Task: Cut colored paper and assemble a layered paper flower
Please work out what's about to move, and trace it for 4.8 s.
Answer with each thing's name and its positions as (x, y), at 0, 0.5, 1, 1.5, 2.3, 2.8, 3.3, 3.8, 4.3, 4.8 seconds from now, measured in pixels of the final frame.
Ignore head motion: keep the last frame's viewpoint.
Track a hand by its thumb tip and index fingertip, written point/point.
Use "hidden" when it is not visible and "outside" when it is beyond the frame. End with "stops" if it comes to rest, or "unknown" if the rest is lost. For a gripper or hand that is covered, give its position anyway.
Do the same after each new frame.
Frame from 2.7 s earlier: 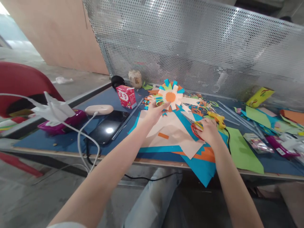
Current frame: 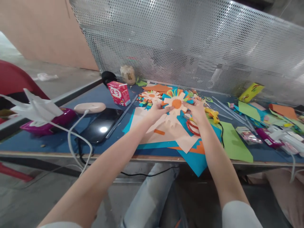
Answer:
layered paper flower with orange center and ribbon tails: (177, 104) (178, 105) (176, 107) (176, 107) (216, 92) (184, 110) (189, 104) (188, 107) (174, 113) (174, 113)
left hand: (174, 109)/(172, 107) (174, 109)/(172, 107) (172, 106)/(169, 108) (171, 103)/(167, 107) (165, 129)/(165, 129) unknown
right hand: (181, 102)/(184, 102) (180, 104)/(183, 104) (178, 105)/(182, 106) (175, 108)/(179, 108) (209, 95)/(210, 99) (182, 107)/(187, 108) (187, 104)/(189, 104) (184, 107)/(186, 105) (177, 113)/(173, 108) (182, 116)/(177, 116)

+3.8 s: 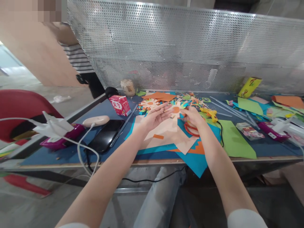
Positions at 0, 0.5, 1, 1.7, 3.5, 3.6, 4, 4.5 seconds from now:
layered paper flower with orange center and ribbon tails: (176, 110) (161, 117) stops
left hand: (165, 110)/(168, 104) (162, 109)/(167, 101) (171, 131)/(172, 131) (169, 130)/(173, 129) (173, 122)/(178, 108) (174, 121)/(179, 106) (179, 124)/(183, 109) (182, 114)/(179, 103)
right hand: (179, 110)/(181, 108) (175, 116)/(170, 112) (180, 118)/(174, 119) (180, 123)/(176, 125) (187, 119)/(183, 117) (188, 118)/(184, 115) (186, 121)/(183, 118) (183, 114)/(187, 112)

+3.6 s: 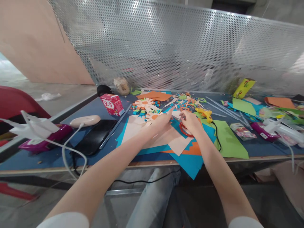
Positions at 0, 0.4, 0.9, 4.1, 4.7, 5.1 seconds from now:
left hand: (168, 121)/(174, 106) (174, 125)/(178, 110) (176, 115)/(174, 104) (176, 132)/(182, 132) (177, 134)/(180, 135) (178, 134)/(181, 135)
right hand: (183, 119)/(178, 116) (181, 121)/(178, 119) (178, 115)/(182, 112) unknown

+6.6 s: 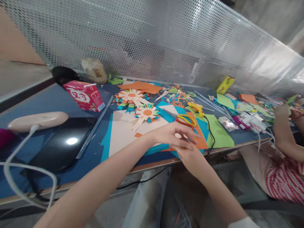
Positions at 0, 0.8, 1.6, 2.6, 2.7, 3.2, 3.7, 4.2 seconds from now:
left hand: (191, 148)/(199, 141) (188, 126)/(187, 119) (189, 129)/(189, 118) (182, 137)/(189, 133) (181, 139)/(190, 135) (185, 135)/(188, 123) (186, 127)/(183, 116) (181, 119)/(181, 112)
right hand: (177, 147)/(169, 146) (191, 130)/(194, 125) (190, 126)/(190, 126) (193, 141)/(187, 137) (193, 140)/(188, 137) (194, 140)/(190, 136) (183, 132)/(182, 123) (199, 128)/(195, 126)

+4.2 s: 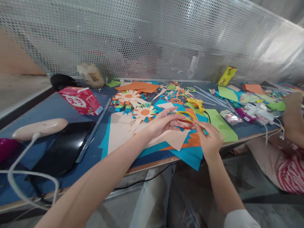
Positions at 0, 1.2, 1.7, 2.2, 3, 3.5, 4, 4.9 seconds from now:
left hand: (178, 116)/(179, 108) (188, 126)/(188, 126) (189, 131)/(191, 121) (187, 128)/(190, 115) (173, 108)/(171, 95) (172, 116)/(175, 112) (171, 123)/(174, 117) (166, 118)/(167, 107)
right hand: (197, 124)/(193, 122) (187, 123)/(183, 120) (186, 123)/(189, 129) (187, 124)/(187, 133) (206, 120)/(198, 123) (207, 123)/(208, 123) (200, 125)/(202, 125) (185, 131)/(180, 131)

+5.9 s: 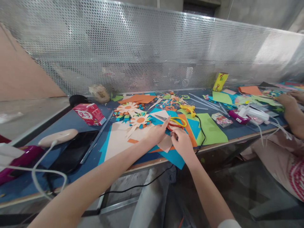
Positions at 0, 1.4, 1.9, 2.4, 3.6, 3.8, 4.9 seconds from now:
left hand: (163, 130)/(168, 118) (153, 139)/(161, 129) (160, 128)/(165, 121) unknown
right hand: (174, 134)/(169, 135) (178, 131)/(174, 132) (177, 131)/(174, 132) (177, 132)/(173, 132) (175, 133)/(173, 126) (177, 131)/(173, 128) unknown

